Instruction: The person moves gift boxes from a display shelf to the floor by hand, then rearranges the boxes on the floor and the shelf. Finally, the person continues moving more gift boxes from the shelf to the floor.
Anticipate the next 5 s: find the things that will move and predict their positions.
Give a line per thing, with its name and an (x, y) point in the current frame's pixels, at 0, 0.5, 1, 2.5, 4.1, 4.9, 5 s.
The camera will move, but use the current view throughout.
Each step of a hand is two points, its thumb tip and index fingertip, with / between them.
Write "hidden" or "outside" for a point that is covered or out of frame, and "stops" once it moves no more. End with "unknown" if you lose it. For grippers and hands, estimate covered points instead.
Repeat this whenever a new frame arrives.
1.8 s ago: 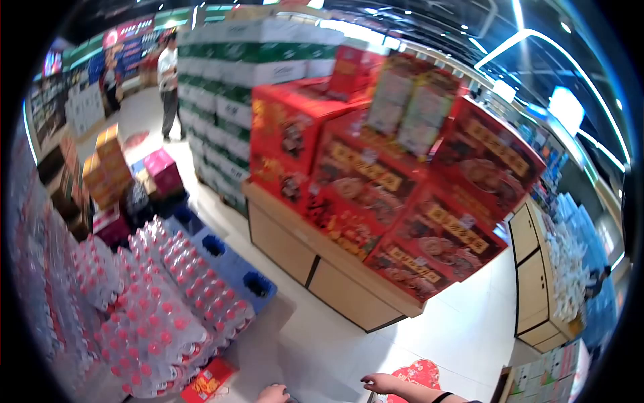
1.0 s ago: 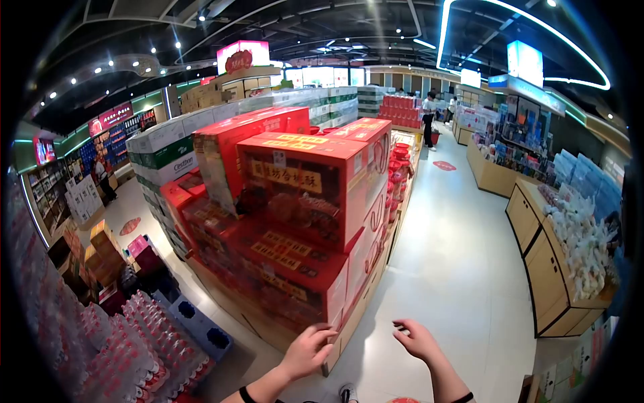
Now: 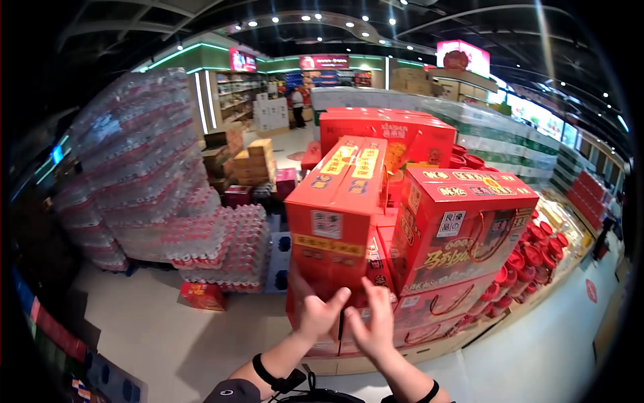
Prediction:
red walnut cookie gift box with yellow label: (339, 212) (284, 244) (167, 316) (171, 269) (194, 280) stops
left hand: (349, 290)/(294, 256) (277, 336)/(206, 296) (128, 380)/(122, 352) (150, 267)/(153, 272) unknown
right hand: (351, 310)/(367, 281) (302, 367)/(281, 337) (222, 314)/(225, 286) (182, 262)/(190, 270) unknown

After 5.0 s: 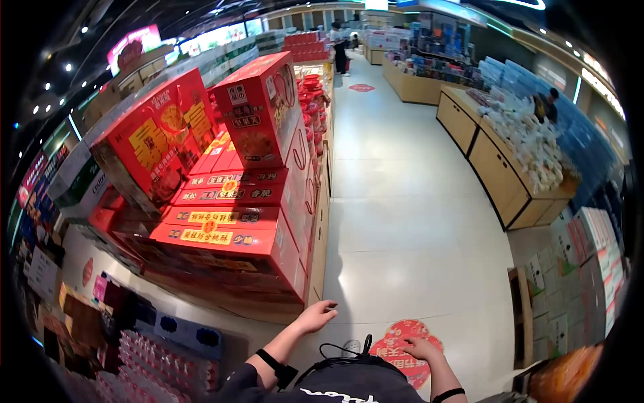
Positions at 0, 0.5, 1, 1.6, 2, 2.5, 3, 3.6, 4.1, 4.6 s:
red nut puff gift box with dark labels: (261, 109) (261, 109) (261, 109) (262, 97) (271, 91) (397, 120) (498, 346) outside outside (214, 397)
left hand: (336, 312)/(336, 305) (367, 247)/(360, 243) (329, 177)/(317, 171) (283, 112)/(258, 125) (311, 78)/(290, 86) (552, 147)/(550, 167) (566, 339)/(550, 359) outside outside outside
right hand: (401, 348)/(406, 339) (440, 270)/(440, 267) (371, 156)/(364, 150) (306, 76)/(298, 69) (300, 70)/(291, 60) (401, 83)/(360, 72) (488, 279)/(458, 305) (385, 396)/(363, 391) outside/(264, 390) (205, 373)/(214, 366)

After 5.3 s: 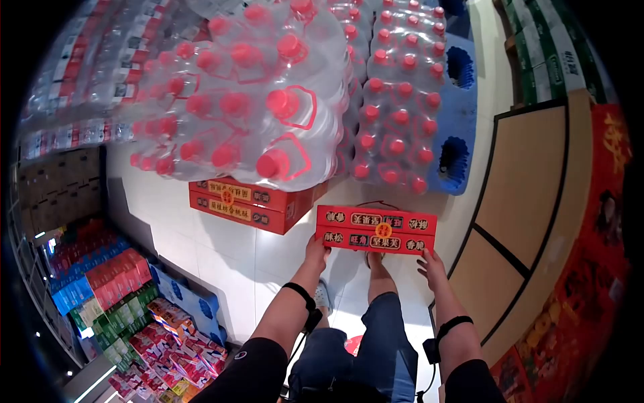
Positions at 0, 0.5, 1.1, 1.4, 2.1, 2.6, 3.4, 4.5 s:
red nut puff gift box with dark labels: (376, 230) (367, 207) (365, 194) stops
left hand: (323, 235)/(325, 230) (338, 214)/(329, 212) (315, 308)/(315, 292) (282, 366)/(281, 348) outside outside outside unknown
right hand: (425, 249)/(425, 247) (400, 232)/(411, 223) (418, 306)/(423, 296) (409, 368)/(415, 357) outside outside outside outside

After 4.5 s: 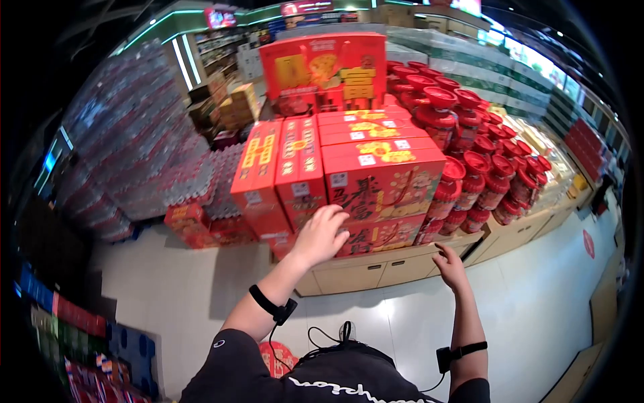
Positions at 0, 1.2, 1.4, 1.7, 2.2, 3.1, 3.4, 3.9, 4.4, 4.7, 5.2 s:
red gift box with round biscuit pictures: (382, 178) (392, 180) (406, 191) (379, 247) (211, 345) (201, 229) (214, 210) (227, 210) stops
left hand: (345, 236)/(345, 217) (382, 194)/(392, 150) (403, 215)/(415, 165) (387, 285)/(378, 223) (219, 368)/(188, 338) (187, 231)/(190, 210) (198, 210)/(205, 193) (212, 205)/(219, 194) (212, 209)/(217, 197) (213, 213)/(218, 207) (234, 196)/(241, 182)
right hand: (433, 257)/(436, 246) (449, 230)/(446, 217) (449, 250)/(444, 238) (418, 276)/(413, 269) (348, 313)/(345, 306) (261, 270)/(268, 272) (260, 277)/(268, 279) (219, 255)/(225, 261) (216, 236)/(222, 242) (217, 239)/(223, 245) (227, 322)/(237, 329)

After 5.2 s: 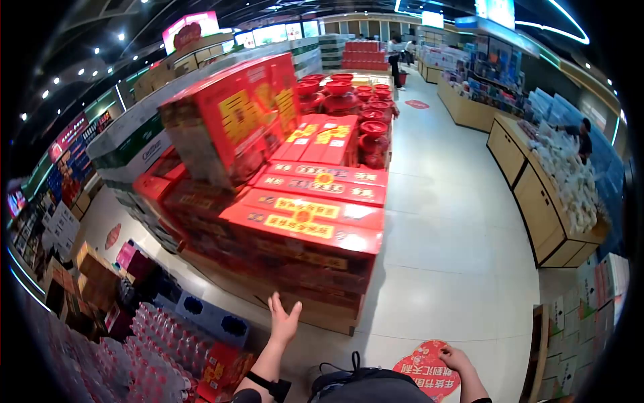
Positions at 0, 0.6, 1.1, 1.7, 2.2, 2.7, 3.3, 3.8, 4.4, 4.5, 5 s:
red walnut cookie gift box with yellow label: (302, 237) (302, 237) (318, 226) (299, 261) (333, 361) outside outside outside outside stops
left hand: (298, 307)/(275, 294) (320, 259)/(300, 252) (376, 239)/(348, 240) (338, 235)/(286, 254) (379, 361)/(328, 383) outside outside outside outside outside outside
right hand: (437, 356)/(441, 350) (398, 248)/(394, 226) (402, 235)/(389, 204) (433, 263)/(407, 253) (424, 312)/(405, 313) (409, 325)/(404, 319) (313, 369)/(313, 364) (290, 397)/(293, 390) outside outside outside

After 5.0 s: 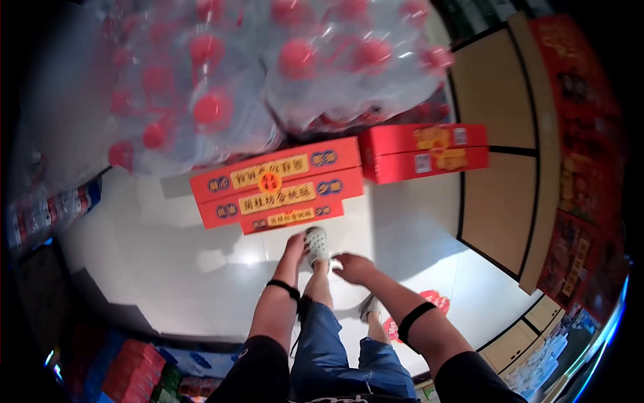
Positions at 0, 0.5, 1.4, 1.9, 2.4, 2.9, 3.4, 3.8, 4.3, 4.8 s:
red nut puff gift box with dark labels: (612, 261) (612, 261) (612, 261) (611, 263) (599, 298) (565, 359) outside (401, 396) (317, 280) (304, 235)
left hand: (303, 231)/(306, 233) (417, 307)/(406, 282) unknown
right hand: (335, 271)/(335, 257) (496, 354)/(501, 334) (584, 358)/(591, 349) (601, 328)/(603, 318) (597, 334)/(599, 321) unknown

